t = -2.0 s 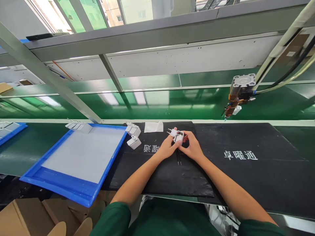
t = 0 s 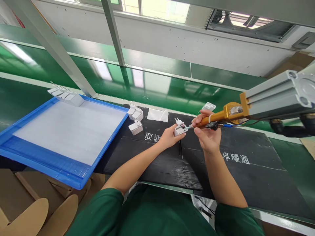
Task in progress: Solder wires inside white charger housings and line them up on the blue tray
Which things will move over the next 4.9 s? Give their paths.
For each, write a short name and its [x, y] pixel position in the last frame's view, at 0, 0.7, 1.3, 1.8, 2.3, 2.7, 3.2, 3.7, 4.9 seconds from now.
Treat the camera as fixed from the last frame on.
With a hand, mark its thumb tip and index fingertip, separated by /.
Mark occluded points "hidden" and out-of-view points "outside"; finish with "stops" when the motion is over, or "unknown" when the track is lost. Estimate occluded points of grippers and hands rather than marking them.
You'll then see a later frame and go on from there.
white charger housing: [180, 129] [183, 134] [179, 129] [175, 126] [175, 127] [175, 125] [175, 123] [175, 124] [185, 142]
white charger housing: [209, 107] [209, 107] [209, 107] [209, 107] [209, 107] [166, 97] [181, 105] [199, 130] [199, 130]
gold and silver pneumatic dispenser tool: [246, 107] [252, 120] [250, 119] [248, 97] [269, 101] stops
black tweezers: [181, 149] [181, 149] [181, 149] [181, 149] [181, 149] [181, 149] [181, 149] [180, 143] [201, 142]
left hand: [185, 134]/[184, 128] [189, 140]/[188, 129] [184, 135]/[182, 127] [179, 128]/[177, 125] [178, 129]/[177, 126] [178, 127]/[178, 125] [178, 125]/[177, 121] [180, 129]/[179, 123] [190, 146]/[186, 144]
right hand: [195, 128]/[201, 113] [191, 139]/[197, 122] [205, 141]/[200, 119] [207, 118]/[212, 105] [223, 128]/[226, 128] [171, 105]/[173, 93] [177, 107]/[176, 103] [180, 145]/[184, 148] [193, 142]/[193, 140]

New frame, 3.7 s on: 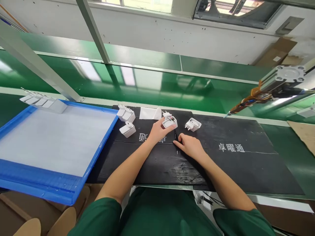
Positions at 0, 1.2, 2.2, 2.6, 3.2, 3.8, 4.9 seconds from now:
white charger housing: [169, 122] [181, 139] [178, 132] [172, 132] [174, 128] [171, 131] [151, 122]
white charger housing: [193, 125] [193, 125] [193, 125] [193, 125] [193, 125] [193, 125] [186, 127]
black tweezers: [177, 140] [196, 138] [206, 133] [186, 144] hidden hidden [180, 143]
left hand: [175, 126]/[173, 120] [186, 143]/[182, 141] [175, 135]/[180, 129] [176, 137]/[174, 131] [173, 132]/[178, 123] [176, 133]/[176, 128] [181, 136]/[179, 126]
right hand: [177, 142]/[181, 145] [189, 138]/[189, 136] [196, 135]/[202, 131] [183, 140]/[180, 129] [177, 140]/[175, 133] [176, 140]/[173, 134] [182, 134]/[186, 123]

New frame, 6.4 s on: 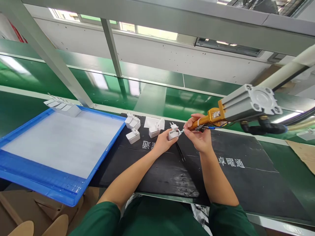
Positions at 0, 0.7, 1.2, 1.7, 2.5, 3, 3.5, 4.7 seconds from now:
white charger housing: [174, 133] [175, 134] [178, 138] [171, 132] [169, 138] [170, 140] [170, 139] [143, 134]
white charger housing: [260, 122] [260, 122] [260, 122] [260, 122] [260, 122] [260, 122] [260, 122] [164, 101]
gold and silver pneumatic dispenser tool: [224, 111] [225, 113] [228, 119] [226, 117] [225, 109] [225, 110] [224, 111] [223, 110]
left hand: [178, 138]/[177, 130] [178, 140]/[175, 132] [184, 144]/[180, 137] [175, 137]/[171, 131] [173, 145]/[168, 140] [171, 139]/[175, 131] [173, 141]/[170, 136] [164, 107]/[150, 96]
right hand: [184, 131]/[192, 117] [185, 135]/[191, 119] [185, 136]/[188, 123] [191, 139]/[190, 122] [195, 128]/[196, 121] [195, 128]/[195, 117] [194, 128]/[195, 124] [199, 127]/[197, 124]

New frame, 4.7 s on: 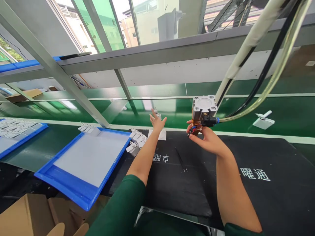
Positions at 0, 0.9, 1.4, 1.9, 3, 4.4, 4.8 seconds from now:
white charger housing: [157, 115] [177, 146] [172, 146] [166, 144] [166, 149] [162, 142] [163, 143]
gold and silver pneumatic dispenser tool: [200, 117] [200, 117] [196, 116] [196, 120] [196, 131] [202, 116] [201, 116]
left hand: [165, 118]/[151, 111] [175, 152]/[179, 136] [177, 152]/[177, 143] [179, 150]/[176, 142] [183, 155]/[180, 148] [172, 149]/[169, 145] [172, 142]/[172, 138]
right hand: [189, 134]/[188, 132] [191, 135]/[188, 131] [182, 140]/[180, 126] [172, 143]/[175, 128] [165, 151]/[168, 135] [182, 137]/[181, 125] [180, 138]/[180, 126]

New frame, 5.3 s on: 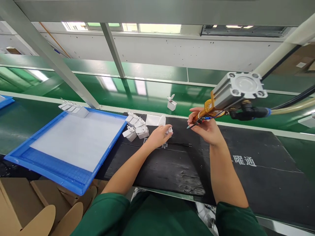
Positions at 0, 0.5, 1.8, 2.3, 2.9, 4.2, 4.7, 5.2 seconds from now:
white charger housing: [169, 131] [170, 132] hidden [154, 126] stops
white charger housing: [172, 104] [172, 104] [187, 116] [190, 133] [185, 131] [180, 127] [179, 131] [178, 130]
gold and silver pneumatic dispenser tool: [217, 104] hidden [274, 100] [263, 101] hidden [207, 98] hidden hidden
left hand: [172, 133]/[173, 128] [171, 135]/[170, 126] [177, 121]/[180, 108] [183, 126]/[183, 125] [180, 131]/[180, 127] [183, 134]/[181, 127] [186, 137]/[183, 131] [188, 137]/[184, 130]
right hand: [189, 126]/[190, 113] [189, 125]/[190, 112] [198, 124]/[194, 123] [198, 123]/[194, 114] [193, 125]/[192, 114] [187, 122]/[189, 110] [180, 130]/[181, 113] [182, 132]/[183, 114]

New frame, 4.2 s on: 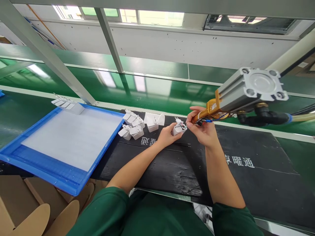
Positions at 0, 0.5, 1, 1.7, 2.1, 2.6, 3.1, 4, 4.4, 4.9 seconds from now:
white charger housing: [179, 128] [179, 131] [179, 131] [176, 134] [175, 139] [165, 128] [175, 135] stops
gold and silver pneumatic dispenser tool: hidden hidden hidden [239, 104] [247, 101] stops
black tweezers: [180, 144] [180, 144] [180, 144] [180, 144] [180, 144] [180, 144] [204, 148] [197, 151] [200, 154] [199, 153]
left hand: [182, 134]/[180, 126] [185, 136]/[182, 130] [187, 137]/[183, 129] [182, 132]/[178, 128] [180, 141]/[177, 134] [173, 133]/[169, 125] [180, 143]/[176, 134] stops
right hand: [187, 123]/[190, 110] [180, 131]/[182, 113] [182, 134]/[184, 115] [206, 126]/[214, 111] [217, 135]/[217, 132] [179, 151]/[175, 151] [196, 148]/[200, 146] [188, 150]/[192, 148] [191, 153]/[195, 152] [190, 153]/[193, 152]

